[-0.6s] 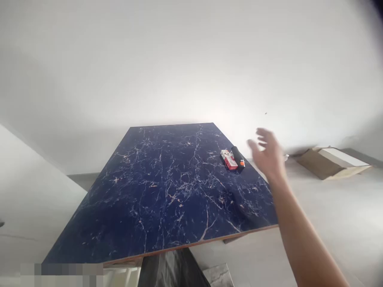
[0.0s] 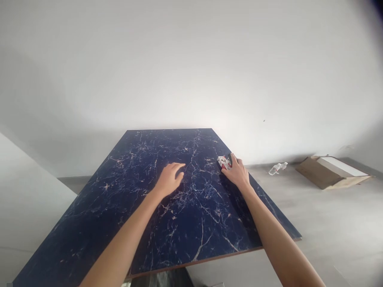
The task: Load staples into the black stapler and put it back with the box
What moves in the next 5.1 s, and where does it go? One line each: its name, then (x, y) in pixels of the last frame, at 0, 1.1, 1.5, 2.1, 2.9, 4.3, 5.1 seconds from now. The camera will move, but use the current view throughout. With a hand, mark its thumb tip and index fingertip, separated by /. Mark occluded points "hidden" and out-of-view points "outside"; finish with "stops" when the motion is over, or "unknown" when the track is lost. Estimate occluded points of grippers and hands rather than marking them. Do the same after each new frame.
black stapler with orange tab: hidden (115, 172) (118, 177) (124, 174) (126, 175) (120, 175) (118, 176)
small white printed box: (223, 159) (110, 171) (110, 172) (110, 171) (110, 171) (105, 171) (105, 171)
red and white staple box: (226, 165) (107, 189) (103, 185) (97, 189) (86, 195) hidden hidden
red and white staple box: hidden hidden (107, 192) hidden hidden (101, 183) (100, 183)
left hand: (183, 172)/(187, 164) (106, 168)/(112, 170) (100, 167)/(106, 166) (116, 168)/(115, 164) (130, 184)/(116, 165) (94, 186)/(94, 186) (103, 189)/(93, 185)
right hand: (224, 168)/(231, 153) (109, 184)/(118, 164) (117, 169)/(118, 165) (129, 168)/(123, 170) (137, 174)/(132, 172) (144, 173)/(142, 175) (127, 179)/(128, 182)

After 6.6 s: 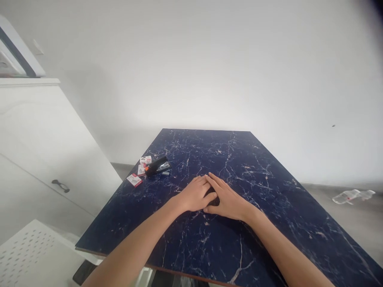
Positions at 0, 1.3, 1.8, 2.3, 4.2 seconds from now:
black stapler with orange tab: (157, 166) (157, 166) (172, 164) (193, 172) (200, 176)
small white printed box: (145, 160) (145, 160) (167, 163) (196, 168) (196, 168)
red and white staple box: (134, 180) (134, 180) (152, 184) (166, 191) hidden
left hand: (218, 195)/(220, 180) (140, 154)/(139, 150) (168, 167)/(167, 159) (189, 181)/(189, 177) (190, 187)/(182, 190)
right hand: (207, 209)/(206, 175) (207, 200)/(207, 175) (206, 201)/(204, 182) (212, 183)/(210, 172) (224, 178)/(220, 174)

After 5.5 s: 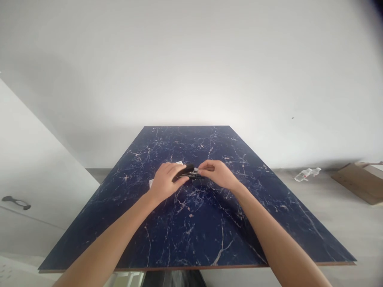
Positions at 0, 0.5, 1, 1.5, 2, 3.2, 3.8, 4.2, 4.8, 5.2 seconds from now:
black stapler with orange tab: (185, 171) (184, 171) (182, 172) (182, 170) (185, 171) (191, 177) stops
red and white staple box: (151, 183) (151, 183) (151, 183) (151, 183) (151, 183) (151, 183) (176, 186) (181, 184) stops
left hand: (187, 178)/(186, 168) (179, 173)/(180, 166) (176, 175)/(177, 167) (172, 178)/(173, 167) (181, 181)/(180, 166) (173, 183)/(171, 166) (179, 196)/(182, 175) (186, 194)/(187, 175) stops
right hand: (199, 172)/(199, 172) (201, 172)/(197, 173) (202, 173)/(196, 174) (203, 178)/(199, 164) (193, 180)/(198, 157) (190, 175)/(196, 160) (191, 174)/(195, 160) (191, 176)/(193, 161) stops

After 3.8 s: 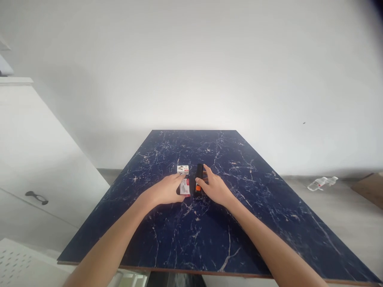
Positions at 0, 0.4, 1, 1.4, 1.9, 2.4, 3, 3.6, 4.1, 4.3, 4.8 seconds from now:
black stapler with orange tab: (199, 179) (198, 179) (198, 178) (198, 178) (197, 178) (198, 178) (202, 174) (260, 160) (261, 168) stops
small white printed box: (183, 169) (183, 169) (183, 169) (183, 169) (184, 169) (189, 172) (194, 170) (251, 161) (247, 162) stops
red and white staple box: (185, 187) (189, 186) (189, 186) (189, 185) (190, 185) (190, 186) (194, 183) (251, 169) stops
red and white staple box: hidden hidden hidden hidden (190, 194) (190, 194) (196, 192) (228, 183) (252, 177) stops
left hand: (186, 198)/(189, 177) (193, 196)/(194, 178) (193, 197)/(195, 180) (194, 196)/(195, 178) (181, 172)/(185, 168) (188, 187)/(191, 169) (195, 195)/(193, 164) (258, 183)/(250, 155) (203, 175)/(205, 167) (202, 188)/(208, 180) (203, 199)/(207, 179)
right hand: (198, 177)/(202, 163) (198, 179)/(200, 164) (199, 180)/(199, 165) (199, 180)/(198, 165) (199, 179)/(199, 165) (199, 179)/(199, 165) (201, 180)/(203, 164) (259, 165)/(262, 160) (212, 175)/(207, 162) (195, 199)/(190, 173) (191, 213)/(190, 176)

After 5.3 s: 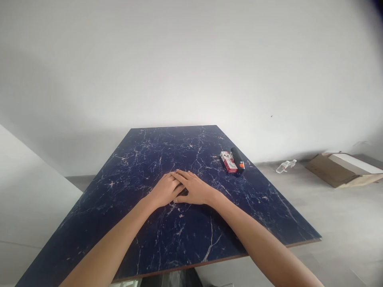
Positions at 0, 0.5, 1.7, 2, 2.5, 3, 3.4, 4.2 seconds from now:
black stapler with orange tab: (238, 160) (238, 160) (236, 159) (232, 157) (151, 162) (127, 165) (128, 167) (136, 163)
small white printed box: (225, 155) (225, 155) (225, 155) (221, 154) (144, 161) (120, 161) (120, 161) hidden
red and white staple box: (230, 163) (230, 163) (230, 163) (224, 163) (143, 172) hidden hidden hidden
red and white staple box: (230, 169) (230, 169) (230, 169) (224, 169) (143, 180) hidden hidden hidden
left hand: (185, 184)/(191, 180) (186, 186)/(192, 185) (162, 170)/(160, 177) (153, 170)/(154, 167) (135, 163)/(137, 161) (118, 161)/(123, 166) (117, 163)/(123, 161) (128, 168)/(135, 160)
right hand: (175, 202)/(171, 171) (176, 204)/(174, 172) (240, 150)/(242, 150) (229, 158)/(232, 162) (147, 167)/(153, 165) (140, 162)/(137, 154) (140, 166)/(132, 160) (150, 159)/(147, 154)

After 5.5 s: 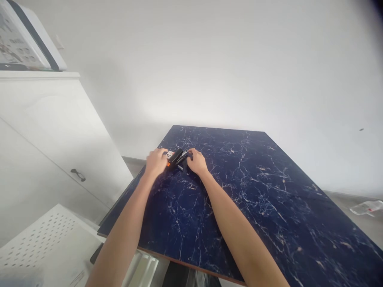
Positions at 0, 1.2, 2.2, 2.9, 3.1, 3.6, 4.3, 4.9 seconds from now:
black stapler with orange tab: (175, 158) (174, 159) (174, 159) (174, 159) (174, 159) (174, 159) (192, 159) (214, 175)
small white printed box: (170, 154) (169, 155) (169, 155) (169, 155) (169, 155) (169, 155) (190, 162) (215, 169)
red and white staple box: hidden (190, 164) (190, 164) (190, 164) (190, 164) (190, 164) (199, 167) (219, 189)
strip of metal staples: (180, 167) (180, 167) (180, 167) (180, 167) (180, 167) (180, 167) (190, 174) (205, 189)
left hand: (165, 155)/(168, 152) (222, 182)/(222, 177) (230, 198)/(236, 189) (238, 199)/(239, 188) (234, 198)/(237, 187) (230, 193)/(235, 186) (193, 166)/(195, 157) (212, 183)/(211, 162)
right hand: (189, 158)/(187, 151) (224, 181)/(214, 171) (229, 201)/(221, 177) (232, 211)/(224, 177) (232, 211)/(224, 176) (229, 201)/(224, 176) (228, 189)/(223, 176) (225, 179)/(221, 176)

